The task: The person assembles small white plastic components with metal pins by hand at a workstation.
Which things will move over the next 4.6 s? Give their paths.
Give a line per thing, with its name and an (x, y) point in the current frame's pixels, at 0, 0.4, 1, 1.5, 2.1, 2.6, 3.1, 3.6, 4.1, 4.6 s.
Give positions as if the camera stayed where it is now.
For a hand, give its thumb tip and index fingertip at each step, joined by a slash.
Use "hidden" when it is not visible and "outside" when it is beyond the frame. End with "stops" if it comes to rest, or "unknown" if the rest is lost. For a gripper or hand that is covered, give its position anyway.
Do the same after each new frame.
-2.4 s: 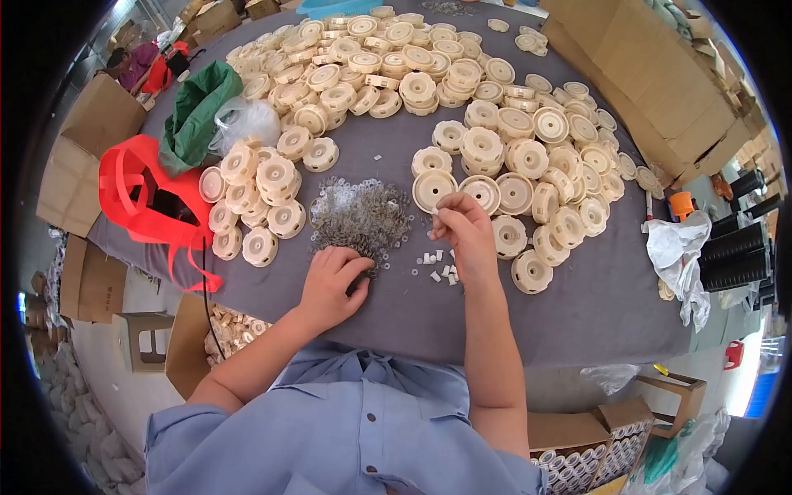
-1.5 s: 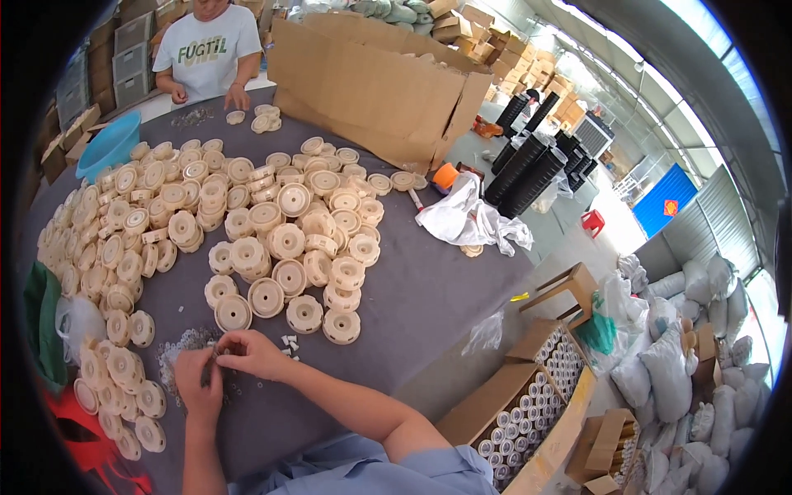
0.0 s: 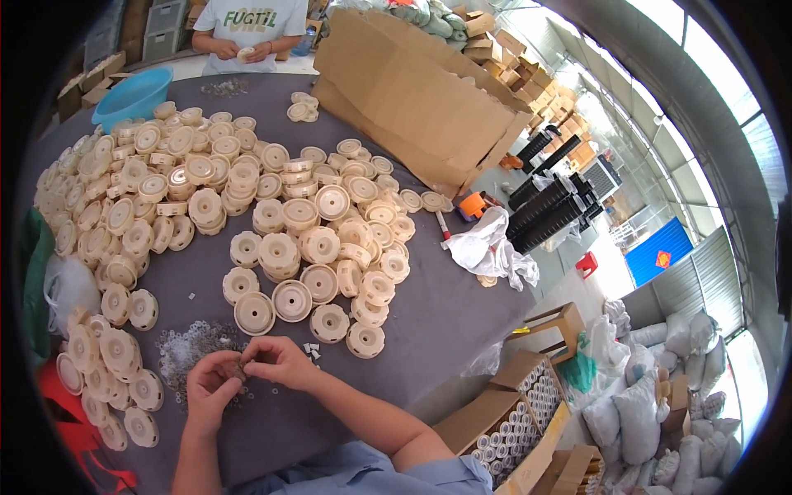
left hand: (236, 382)/(234, 356) (242, 388)/(238, 367) (242, 389)/(234, 367) (229, 391)/(223, 372) (245, 412)/(240, 397) (249, 407)/(241, 400) (249, 401)/(238, 400) (216, 378)/(213, 371) (239, 369)/(235, 356) (233, 365)/(230, 353)
right hand: (247, 371)/(244, 365) (248, 376)/(246, 370) (246, 368)/(245, 365) (251, 353)/(248, 353) (254, 353)/(251, 352) (250, 355)/(247, 352) (250, 358)/(247, 355) (242, 377)/(233, 366) (256, 363)/(245, 347) (261, 370)/(256, 359)

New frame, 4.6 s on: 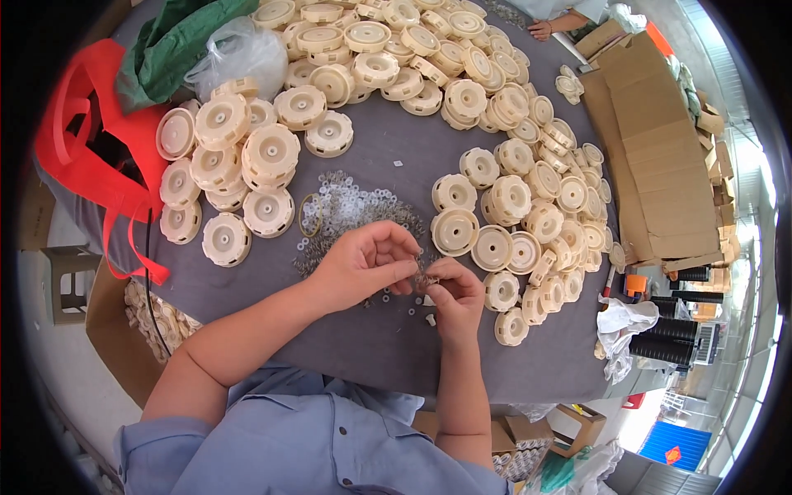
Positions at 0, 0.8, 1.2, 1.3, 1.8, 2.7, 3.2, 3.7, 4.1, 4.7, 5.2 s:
small metal spring: (421, 280) (419, 280) (412, 279) (408, 277) hidden hidden hidden (405, 266) stops
left hand: (412, 266)/(414, 251) (406, 294)/(426, 274) (402, 298)/(419, 275) (399, 291)/(417, 270) (401, 287)/(415, 263) (391, 288)/(400, 262) (398, 283)/(413, 267) (397, 278)/(407, 262) (395, 271)/(406, 261) (397, 269)/(409, 246) (399, 280)/(409, 258)
right hand: (425, 287)/(429, 274) (418, 283)/(417, 275) (413, 284)/(414, 274) (410, 285)/(409, 277) (409, 268)/(404, 261) (395, 269)/(388, 263) (405, 276)/(405, 270) (411, 272)/(410, 263) (409, 273)/(400, 269) (405, 274)/(408, 262) (402, 274)/(405, 262)

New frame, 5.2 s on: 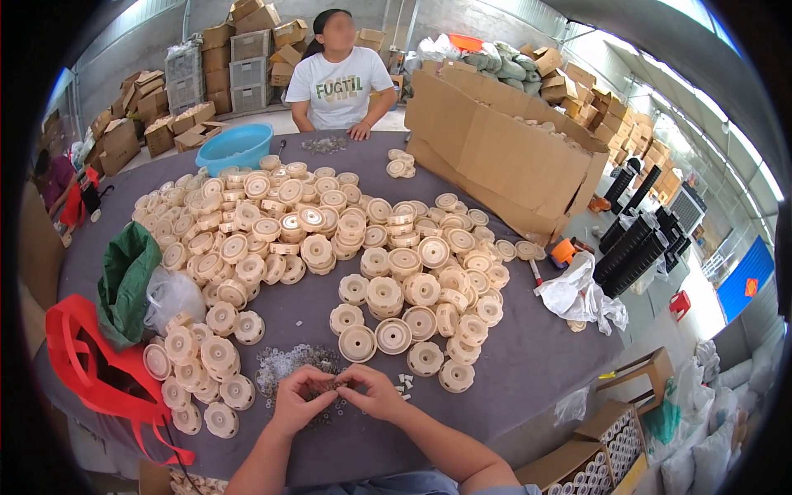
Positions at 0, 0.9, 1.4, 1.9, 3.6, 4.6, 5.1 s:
left hand: (336, 396)/(332, 379) (328, 394)/(323, 371) (325, 393)/(322, 374) (321, 387)/(315, 368) (315, 436)/(312, 431) (285, 428)/(280, 423) (279, 423)/(273, 419)

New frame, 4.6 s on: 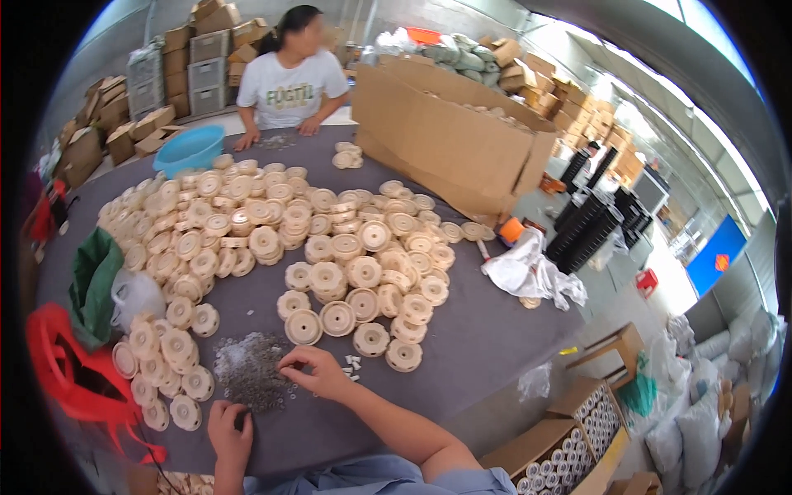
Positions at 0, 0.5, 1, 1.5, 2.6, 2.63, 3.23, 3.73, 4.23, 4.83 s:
left hand: (245, 419)/(240, 413) (238, 414)/(232, 409) (246, 382)/(242, 371) (281, 389)/(268, 373) (267, 393)/(264, 385) (270, 392)/(266, 384) (272, 391)/(271, 381) (268, 391)/(264, 379) (278, 385)/(276, 370) (272, 381)/(270, 366)
right hand: (284, 372)/(282, 368) (282, 373)/(280, 368) (283, 376)/(281, 371) (286, 384)/(283, 377) (282, 388)/(278, 381) (284, 388)/(280, 381) (289, 386)/(282, 377) (282, 392)/(279, 384) (292, 385)/(286, 379) (295, 379)/(290, 377)

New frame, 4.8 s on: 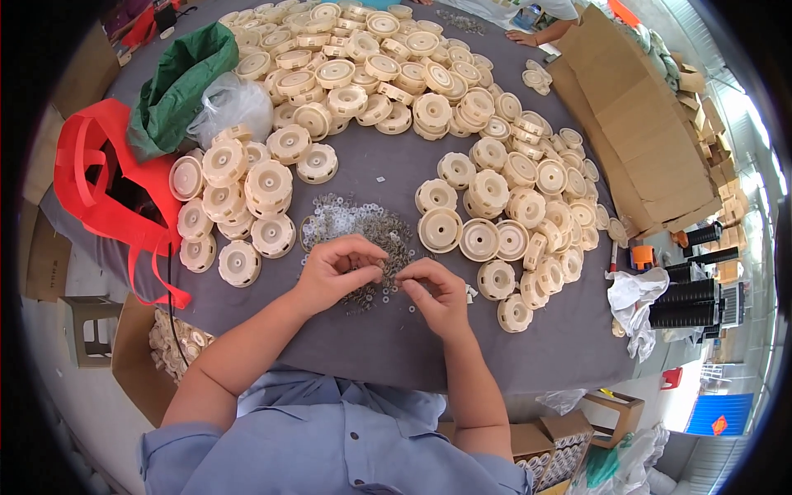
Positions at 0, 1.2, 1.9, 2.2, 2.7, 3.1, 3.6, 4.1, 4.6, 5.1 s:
small white plastic peg: hidden (379, 282) (382, 294) (382, 300) (383, 297) (383, 298) (389, 290) (376, 283) (395, 268) (468, 241)
small metal spring: hidden (372, 276) (376, 289) (376, 293) (376, 291) (378, 294) (383, 286) (369, 280) hidden hidden
left hand: (377, 275)/(384, 258) (361, 279)/(368, 271) (363, 287)/(371, 279) (365, 291)/(374, 284) (365, 287)/(373, 281) (367, 292)/(379, 281) (372, 290)/(375, 277) (360, 277)/(368, 269) (360, 276)/(364, 266) (429, 257)/(450, 218)
right hand: (403, 285)/(399, 279) (385, 290)/(387, 275) (388, 294)/(385, 290) (389, 299)/(383, 296) (390, 304)/(383, 295) (388, 308)/(383, 301) (387, 299)/(385, 286) (381, 291)/(377, 282) (405, 278)/(404, 269) (474, 248)/(476, 238)

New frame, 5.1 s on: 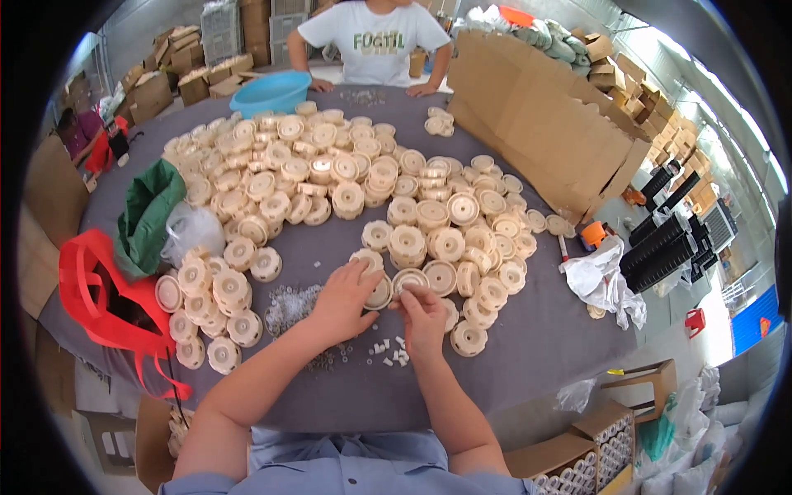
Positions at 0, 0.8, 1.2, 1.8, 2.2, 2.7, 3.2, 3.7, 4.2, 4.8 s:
beige plastic wheel: (376, 292) (334, 301) (337, 315) (336, 311) (344, 305) (346, 311) (348, 309) (347, 315) (350, 316) (353, 322)
small white plastic peg: (400, 290) (355, 318) (353, 323) (347, 318) (362, 315) (357, 322) (360, 323) hidden hidden hidden
left hand: (374, 313)/(380, 276) (327, 293)/(341, 277) (331, 315)/(342, 299) (333, 328)/(332, 300) (337, 322)/(337, 295) (342, 329)/(340, 299) (344, 328)/(343, 298) (334, 335)/(333, 306) (342, 336)/(342, 305) (344, 339)/(345, 311)
right hand: (407, 293)/(406, 284) (365, 319)/(361, 312) (357, 330)/(353, 324) (354, 323)/(351, 317) (367, 322)/(364, 313) (364, 326)/(360, 318) (362, 326)/(369, 305) (349, 327)/(355, 296) (349, 327)/(355, 303) (351, 333)/(357, 314)

